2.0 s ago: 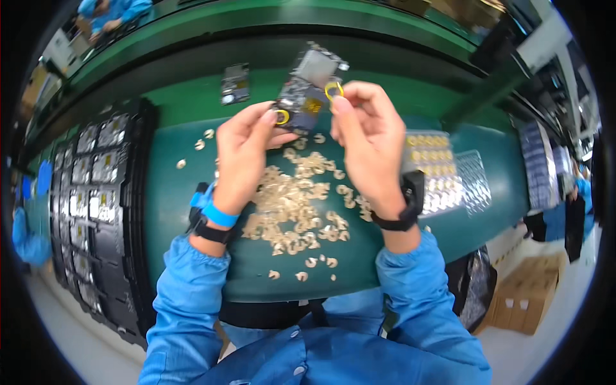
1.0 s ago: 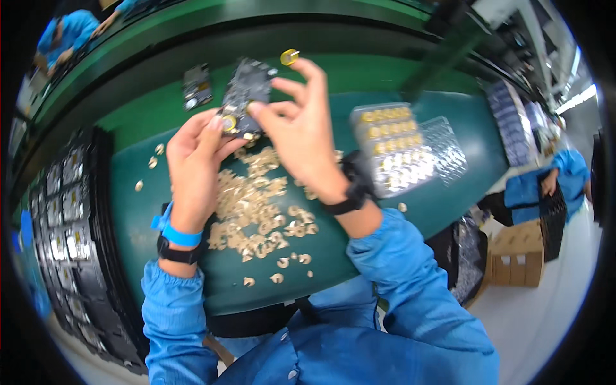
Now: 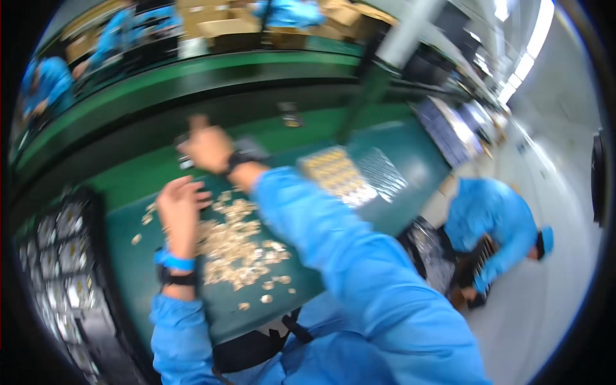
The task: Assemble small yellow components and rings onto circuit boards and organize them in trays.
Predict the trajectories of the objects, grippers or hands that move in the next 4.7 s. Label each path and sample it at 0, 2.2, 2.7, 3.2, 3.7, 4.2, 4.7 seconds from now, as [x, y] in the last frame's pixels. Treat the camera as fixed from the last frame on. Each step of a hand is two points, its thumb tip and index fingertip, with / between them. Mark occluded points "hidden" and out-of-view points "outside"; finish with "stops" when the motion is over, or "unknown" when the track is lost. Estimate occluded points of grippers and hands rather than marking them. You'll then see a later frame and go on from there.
black circuit board: [185, 150] [237, 152] [237, 149] [238, 149] [236, 152] [201, 134] [214, 136]
left hand: [190, 186]/[191, 179] [218, 178]/[221, 165] [220, 178]/[222, 166] [219, 176]/[222, 166] [216, 180]/[217, 168] [160, 172]/[162, 161] [163, 170]/[164, 160]
right hand: [186, 149]/[198, 126] [234, 178]/[237, 181] [234, 179]/[237, 180] [233, 181]/[236, 181] [236, 184]/[230, 177] [201, 192]/[203, 189] [211, 166]/[224, 145]

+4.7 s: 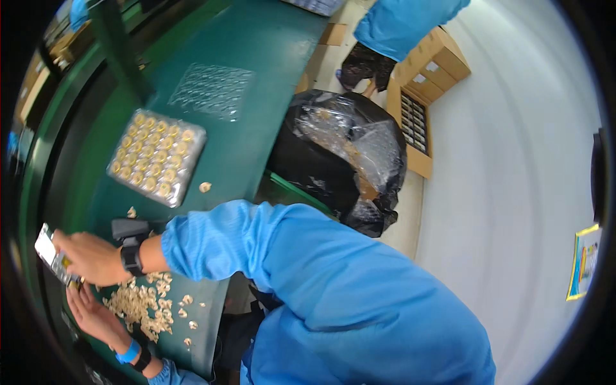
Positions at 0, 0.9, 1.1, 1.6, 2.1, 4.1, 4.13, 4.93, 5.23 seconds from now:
black circuit board: [57, 255] [115, 110] stops
black circuit board: [69, 333] [69, 333] [69, 333] [50, 306] [61, 282] [71, 271] [70, 272] [66, 276] [66, 276]
clear plastic tray: hidden hidden hidden hidden [147, 181] [169, 144] [169, 142] [171, 137] [165, 120]
left hand: [74, 297]/[70, 286] [79, 279]/[73, 273] [70, 310]/[66, 310] [73, 306]/[70, 312] [82, 271]/[82, 258] stops
right hand: [76, 272]/[65, 250] [66, 221]/[56, 212] [73, 307]/[56, 290] [44, 252]/[31, 235] [106, 177]/[103, 162] [197, 108]/[203, 106] [197, 107]/[203, 105] [188, 110]/[193, 114] [192, 100]/[193, 106]

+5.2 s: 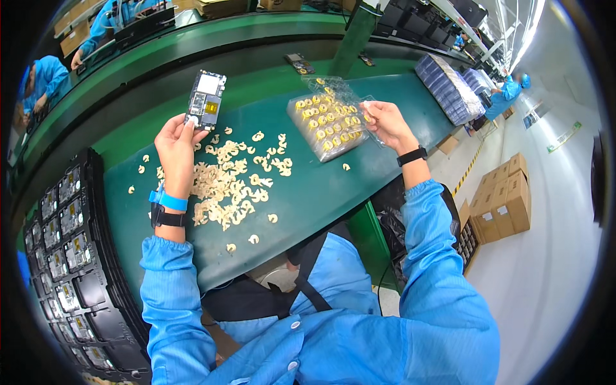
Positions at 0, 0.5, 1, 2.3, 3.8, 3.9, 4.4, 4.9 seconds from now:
black circuit board: [206, 99] [205, 100] [203, 100] [203, 99] [200, 102] [199, 99] [199, 98] [193, 98]
clear plastic tray: [381, 121] [381, 121] [381, 121] [381, 121] [381, 121] [381, 121] [380, 122] [488, 166]
clear plastic tray: [337, 104] [338, 103] [329, 110] [331, 114] [380, 107] [401, 98] [371, 117] [469, 144]
left hand: [191, 123]/[193, 115] [190, 122]/[192, 115] [189, 121]/[192, 114] [190, 121]/[192, 114] [186, 123]/[190, 115] [184, 122]/[187, 115] [181, 123]/[183, 116] [172, 122]/[173, 116]
right hand: [364, 107]/[362, 111] [362, 106]/[360, 111] [358, 108]/[357, 112] [357, 127]/[357, 106] [410, 116]/[406, 112] [418, 115]/[414, 112] [381, 131]/[396, 115] [483, 163]/[482, 157]

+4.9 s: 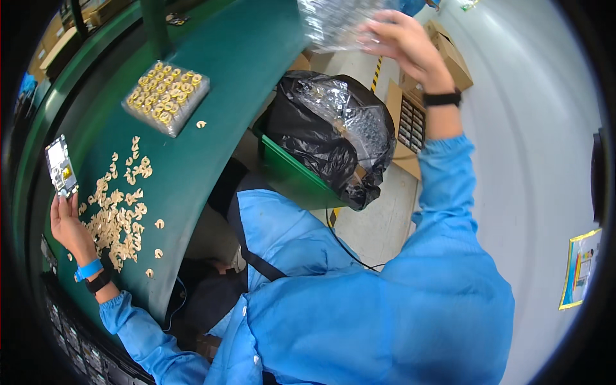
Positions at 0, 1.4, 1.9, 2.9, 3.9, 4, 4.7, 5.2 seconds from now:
black circuit board: [62, 167] [66, 165] [62, 167] [57, 182] [63, 177] [62, 178] [69, 184] [61, 180]
left hand: [60, 201]/[60, 194] [68, 194]/[66, 187] stops
right hand: [366, 31]/[363, 26] [344, 163]/[341, 160] [244, 78]/[245, 73] [58, 182]/[57, 181] [67, 186]/[68, 181] [68, 187]/[68, 181] [67, 172]/[63, 169] [66, 185]/[64, 178]

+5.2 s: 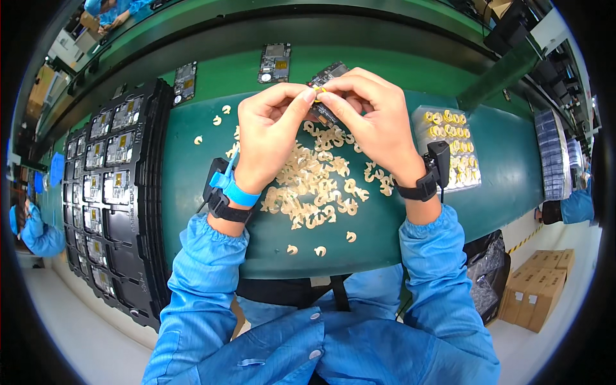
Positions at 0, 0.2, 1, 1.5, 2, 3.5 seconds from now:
black circuit board: [327, 89] [327, 80] [328, 102] [325, 100] [322, 94] [322, 85]
yellow ring: [319, 92] [338, 81] [322, 100] [320, 98] [316, 91] [311, 91]
left hand: [311, 96]/[319, 96] [309, 93]/[315, 80] [307, 94]/[320, 82] [308, 95]/[316, 79] [303, 91]/[311, 74] [300, 89]/[304, 73]
right hand: [329, 102]/[331, 92] [346, 83]/[341, 82] [337, 97]/[341, 101] [335, 94]/[341, 97] [335, 91]/[339, 91] [328, 104]/[327, 95]

